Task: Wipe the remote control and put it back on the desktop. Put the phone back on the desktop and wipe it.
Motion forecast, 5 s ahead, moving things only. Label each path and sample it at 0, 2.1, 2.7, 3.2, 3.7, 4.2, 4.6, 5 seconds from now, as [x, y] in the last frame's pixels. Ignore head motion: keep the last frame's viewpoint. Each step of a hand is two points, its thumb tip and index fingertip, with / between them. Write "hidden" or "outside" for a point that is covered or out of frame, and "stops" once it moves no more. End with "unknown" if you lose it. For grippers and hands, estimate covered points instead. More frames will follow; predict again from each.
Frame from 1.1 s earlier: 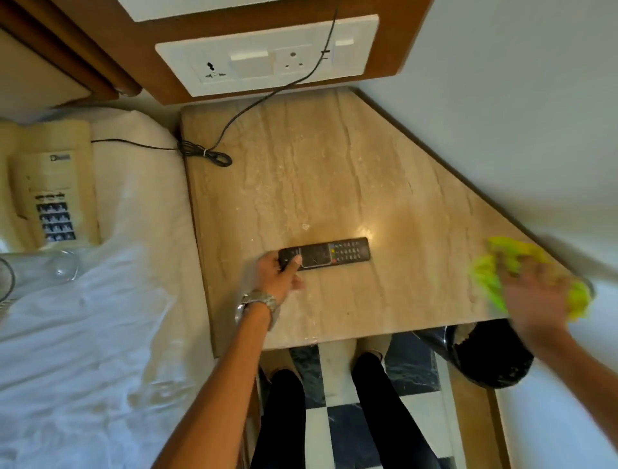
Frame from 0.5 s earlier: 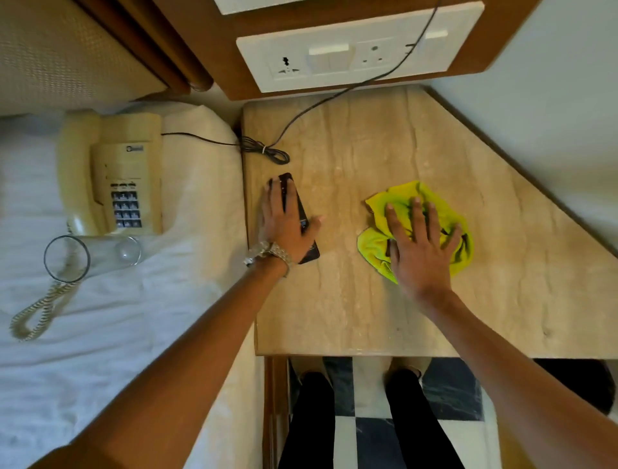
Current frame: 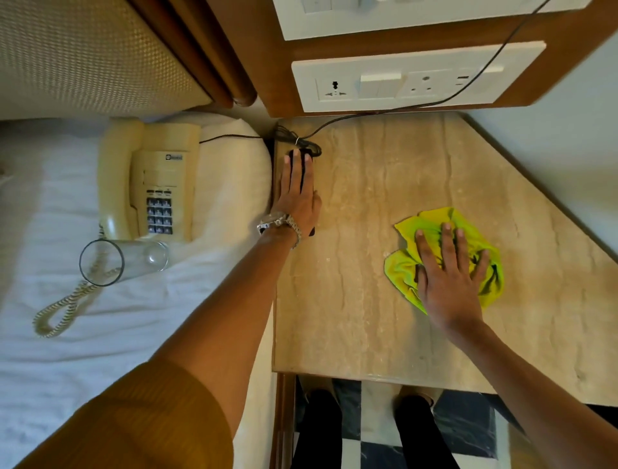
yellow-green cleaning cloth: [443, 259] [366, 313] [372, 316] [564, 334] [516, 290] [413, 234] [432, 267] [374, 268]
beige corded telephone: [148, 181] [241, 168] [270, 183] [443, 299] [384, 239] [392, 238] stops
left hand: [313, 194]/[303, 160] [236, 139]/[209, 161] [280, 178]/[213, 176] [450, 304]/[409, 265] [385, 236]/[346, 229] [356, 222]/[343, 214] [344, 229]/[338, 228] [302, 336]/[294, 334]
right hand: [424, 267]/[427, 237] [365, 322]/[356, 290] [356, 329]/[351, 296] [560, 347]/[566, 316] [529, 286]/[545, 256] [399, 275]/[397, 244] [435, 269]/[437, 229] [372, 308]/[357, 282]

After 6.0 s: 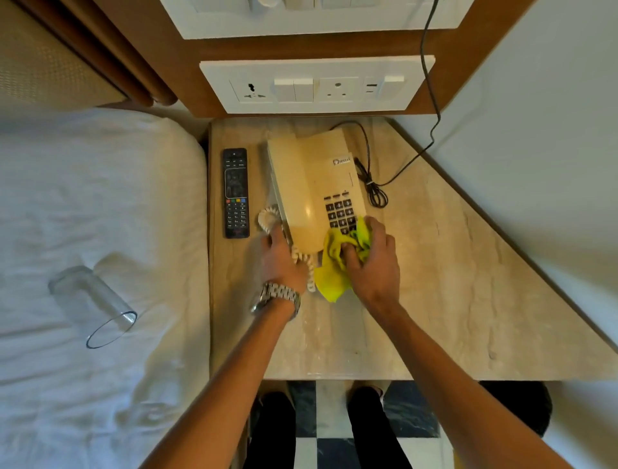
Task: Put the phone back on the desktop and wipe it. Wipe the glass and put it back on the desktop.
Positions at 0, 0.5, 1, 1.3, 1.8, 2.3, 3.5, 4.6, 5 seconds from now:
yellow-green cleaning cloth: [341, 259] [342, 256] [361, 284] [378, 282] [419, 353] [389, 315] [428, 293] [405, 364] [327, 284]
beige corded telephone: [317, 189] [316, 171] stops
clear drinking glass: [93, 306] [93, 306] [105, 305] [244, 292] [342, 334] [354, 339] [338, 290] [221, 300] [229, 268]
left hand: [299, 255]/[281, 213] [259, 252]/[234, 186] [109, 331]/[122, 281] [258, 324]/[251, 269] [352, 343]/[344, 324] [355, 308]/[371, 329] [349, 300]/[342, 294] [252, 315]/[217, 293] [254, 277]/[215, 247]
right hand: [347, 240]/[367, 217] [345, 247]/[364, 225] [346, 296]/[351, 272] [393, 267]/[388, 247] [424, 341]/[412, 310] [403, 318]/[395, 280] [441, 287]/[429, 252] [410, 364]/[388, 333] [327, 278]/[308, 256]

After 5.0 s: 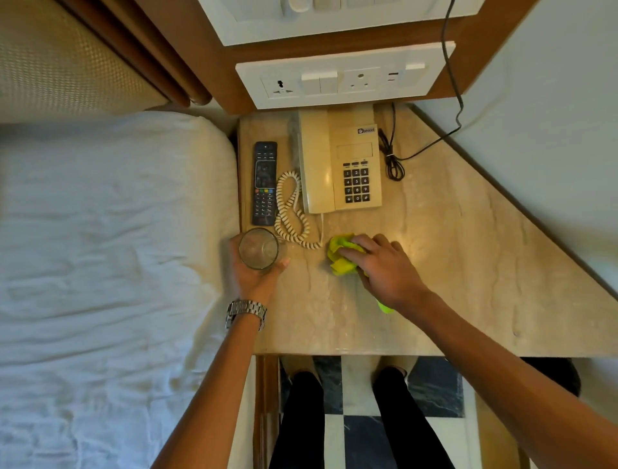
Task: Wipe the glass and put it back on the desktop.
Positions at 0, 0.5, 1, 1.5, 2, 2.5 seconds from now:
yellow-green cleaning cloth: [353, 265] [338, 247] [366, 295] [366, 311] [364, 310] [350, 351]
clear drinking glass: [264, 251] [260, 236] [267, 224] stops
left hand: [286, 260]/[249, 233] [284, 255]/[261, 214] [318, 334]/[297, 352] [333, 343]/[324, 336] [347, 335]/[343, 330] [350, 418]/[308, 409]
right hand: [353, 260]/[334, 240] [318, 228]/[308, 215] [355, 311]/[355, 281] [355, 319]/[352, 293] [354, 317]/[353, 292] [345, 368]/[342, 347]

